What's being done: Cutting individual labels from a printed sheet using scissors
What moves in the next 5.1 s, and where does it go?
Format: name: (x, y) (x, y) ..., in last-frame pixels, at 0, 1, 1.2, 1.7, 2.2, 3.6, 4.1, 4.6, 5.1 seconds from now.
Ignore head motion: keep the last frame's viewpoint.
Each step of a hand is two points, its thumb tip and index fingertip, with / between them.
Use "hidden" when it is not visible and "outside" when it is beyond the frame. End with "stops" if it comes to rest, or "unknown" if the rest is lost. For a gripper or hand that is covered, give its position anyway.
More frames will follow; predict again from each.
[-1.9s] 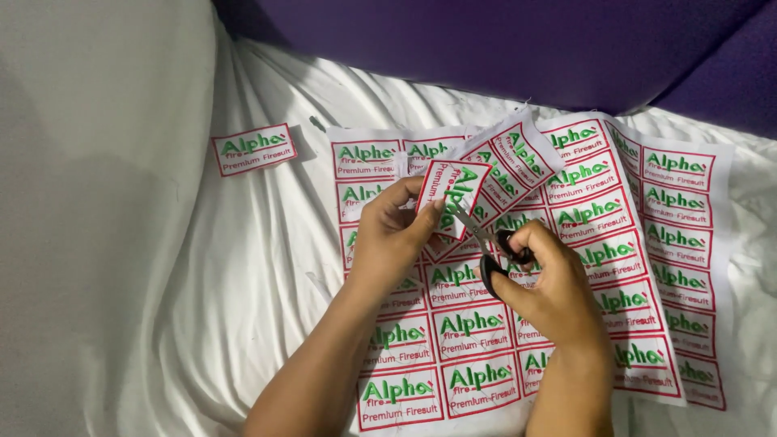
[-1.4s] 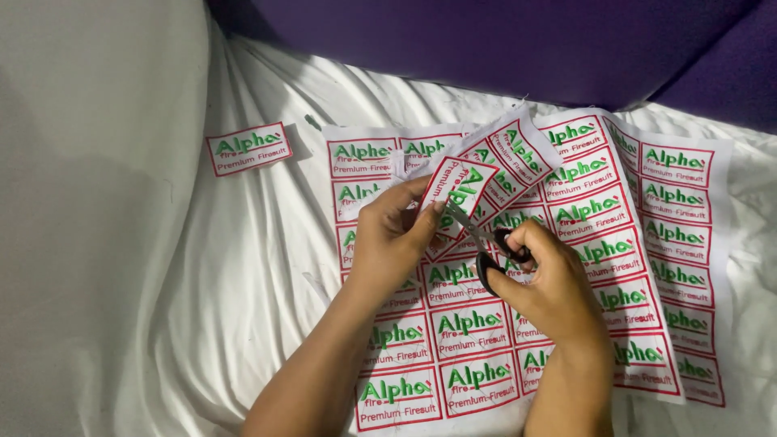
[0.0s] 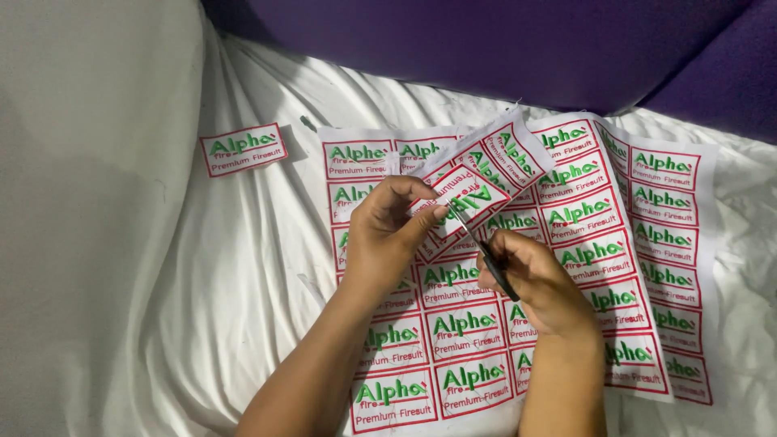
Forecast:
black-handled scissors: (481, 249) (472, 242) (470, 240) (476, 236) (478, 229) (484, 162) (462, 207) (436, 208) (439, 206)
cut-out Alpha label: (461, 204) (452, 197) (451, 194) (445, 188) (436, 173) (451, 162) (395, 130) stops
left hand: (443, 207)/(428, 195) (434, 201)/(421, 188) (434, 200)/(420, 187) (431, 196)/(415, 183) (424, 184)/(414, 170) (434, 175)/(439, 184) (377, 153)/(384, 158) stops
right hand: (479, 271)/(485, 271) (488, 264)/(480, 285) (485, 260)/(481, 281) (490, 259)/(484, 278) (466, 249)/(469, 242) (464, 176)/(500, 164) (465, 211)/(449, 230) (442, 221)/(435, 247) (451, 214)/(439, 243)

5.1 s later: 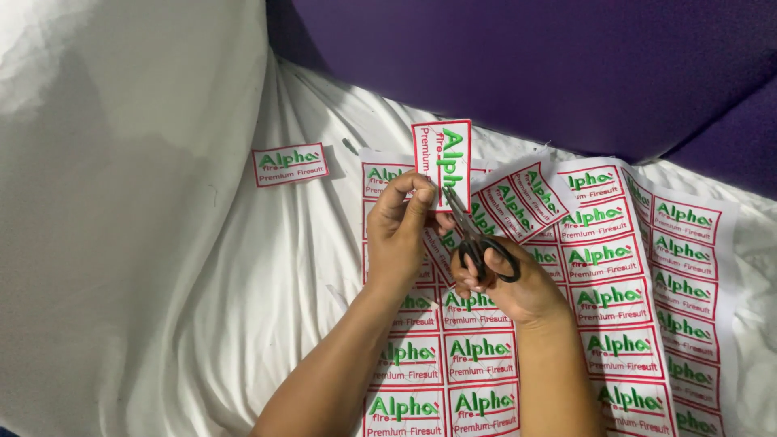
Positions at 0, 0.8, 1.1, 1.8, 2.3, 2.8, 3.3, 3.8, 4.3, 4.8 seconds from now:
black-handled scissors: (472, 239) (470, 235) (509, 220) (529, 206) (493, 219) (503, 214) (477, 228) (460, 237) stops
cut-out Alpha label: (443, 165) (439, 166) (440, 163) (491, 196) (452, 217) (433, 209) (421, 207) (417, 201) (423, 201) (424, 201)
left hand: (422, 186)/(428, 189) (420, 186)/(427, 193) (422, 185)/(429, 191) (404, 185)/(384, 167) (459, 211)/(453, 202) (445, 201)/(439, 197) (429, 193)/(411, 186) (436, 186)/(414, 177) (439, 190)/(420, 175) (431, 189)/(415, 176)
right hand: (484, 249)/(468, 274) (481, 245)/(474, 272) (516, 239)/(495, 254) (496, 222)/(525, 226) (470, 237)/(503, 237) (478, 230)/(504, 232) (470, 245)/(473, 253) (469, 251)/(458, 274) (472, 247)/(452, 269) (465, 247)/(450, 266)

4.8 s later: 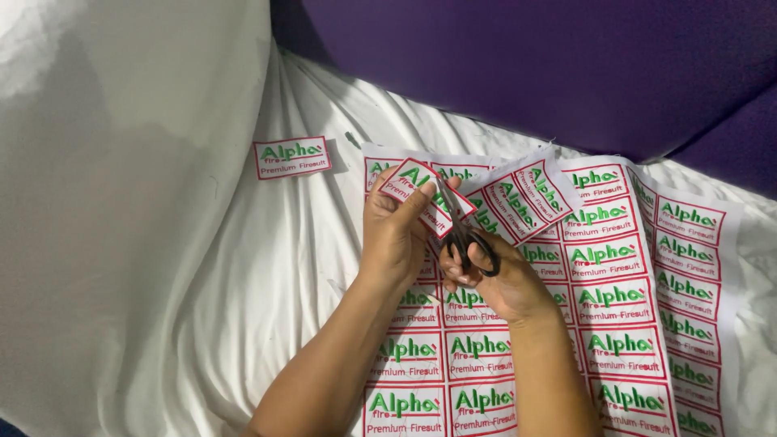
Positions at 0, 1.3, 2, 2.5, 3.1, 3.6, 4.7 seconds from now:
black-handled scissors: (460, 229) (513, 207) (509, 209) (527, 203) (533, 205) (533, 200) (475, 232)
cut-out Alpha label: (427, 197) (446, 210) (464, 226) (459, 220) (482, 227) (481, 199) (430, 176)
left hand: (435, 184)/(419, 171) (461, 206)/(437, 177) (472, 220)/(461, 194) (463, 210)/(457, 180) (488, 223)/(475, 197) (480, 223)/(445, 157) (432, 190)/(405, 148)
right hand: (468, 244)/(453, 262) (486, 222)/(519, 226) (482, 221)/(517, 232) (507, 215)/(520, 214) (506, 218)/(532, 223) (509, 209)/(531, 218) (491, 248)/(468, 267)

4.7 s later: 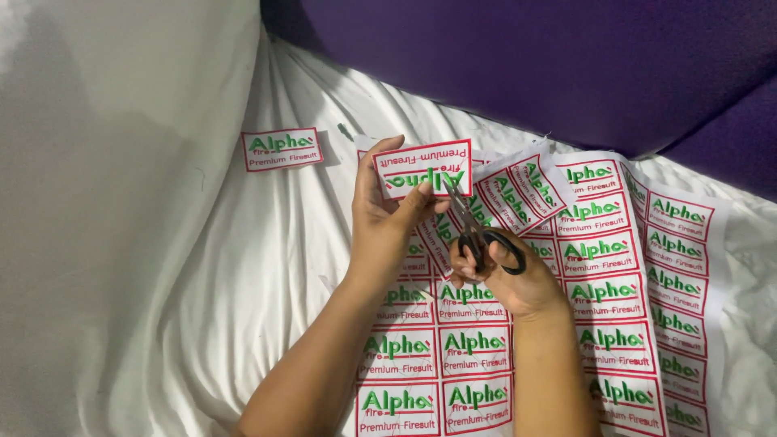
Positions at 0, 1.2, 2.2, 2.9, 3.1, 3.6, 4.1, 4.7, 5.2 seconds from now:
black-handled scissors: (470, 227) (469, 225) (472, 227) (465, 234) (473, 243) (486, 235) (519, 225) (490, 235) (516, 225)
cut-out Alpha label: (424, 170) (426, 173) (426, 174) (421, 172) (415, 168) (463, 202) stops
left hand: (426, 184)/(399, 141) (427, 187)/(403, 143) (424, 186)/(401, 143) (422, 184)/(399, 147) (414, 181)/(384, 148) (455, 218)/(451, 166) stops
right hand: (486, 244)/(462, 263) (491, 244)/(466, 262) (496, 246)/(473, 265) (482, 258)/(464, 268) (460, 268)/(463, 238) (468, 220)/(496, 220) (495, 217)/(529, 214) (479, 222)/(494, 223) (487, 218)/(526, 212)

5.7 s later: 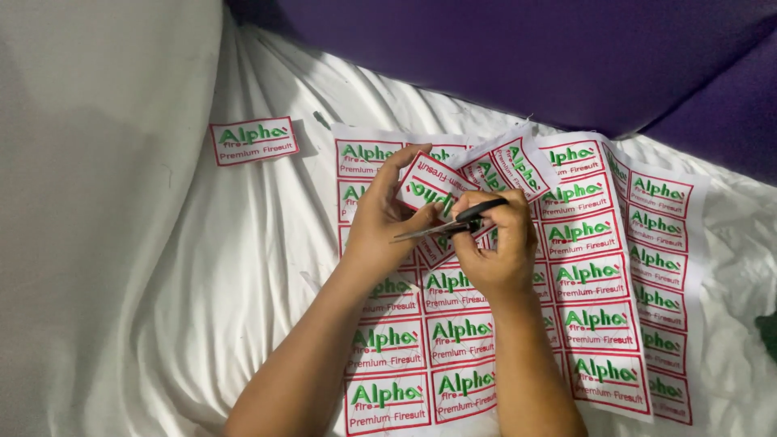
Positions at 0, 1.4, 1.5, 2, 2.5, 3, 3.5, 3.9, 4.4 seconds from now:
black-handled scissors: (459, 223) (464, 217) (465, 215) (492, 203) (503, 196) (487, 201) (476, 215) (442, 220) (444, 218)
cut-out Alpha label: (438, 188) (437, 187) (438, 187) (435, 187) (440, 180) (437, 183) (406, 166) (388, 161) (393, 162)
left hand: (436, 205)/(422, 146) (444, 205)/(426, 142) (443, 212)/(424, 151) (438, 205)/(418, 151) (437, 197)/(440, 173) (452, 201)/(447, 186) (412, 177)/(414, 177) (402, 172)/(402, 173) (403, 173)/(403, 174)
right hand: (454, 206)/(468, 210) (454, 211)/(483, 203) (455, 212)/(485, 204) (469, 201)/(508, 189) (473, 202)/(527, 192) (471, 209)/(525, 198) (456, 233)/(457, 223) (449, 245)/(437, 258) (454, 236)/(439, 259)

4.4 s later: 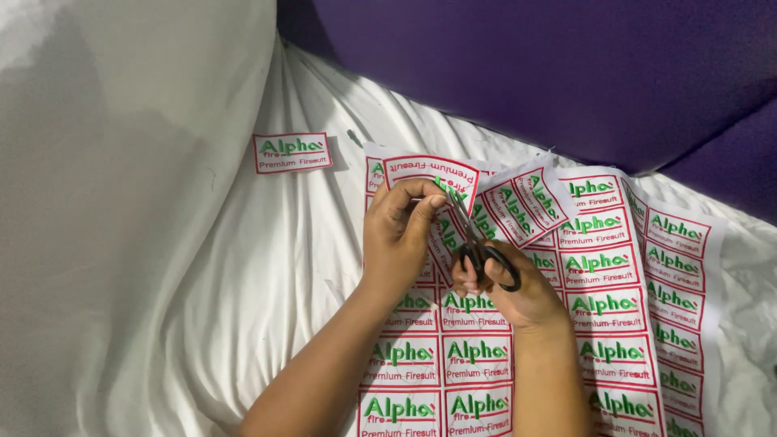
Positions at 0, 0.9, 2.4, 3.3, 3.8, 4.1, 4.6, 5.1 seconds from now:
black-handled scissors: (474, 242) (490, 245) (519, 220) (524, 219) (534, 229) (472, 245) (470, 242) (473, 238)
cut-out Alpha label: (431, 185) (430, 181) (479, 238) (485, 240) (462, 185) (464, 183) (488, 198) (496, 200)
left hand: (440, 196)/(440, 197) (437, 193)/(438, 199) (460, 222)/(465, 219) (475, 224)/(474, 224) (427, 193)/(429, 186) (420, 191)/(426, 188) (442, 201)/(455, 200) (447, 207)/(465, 198)
right hand: (484, 260)/(465, 281) (504, 266)/(486, 282) (491, 229)/(525, 237) (497, 223)/(526, 235) (515, 235)/(524, 234) (478, 266)/(461, 274) (486, 265)/(458, 280) (493, 263)/(459, 277)

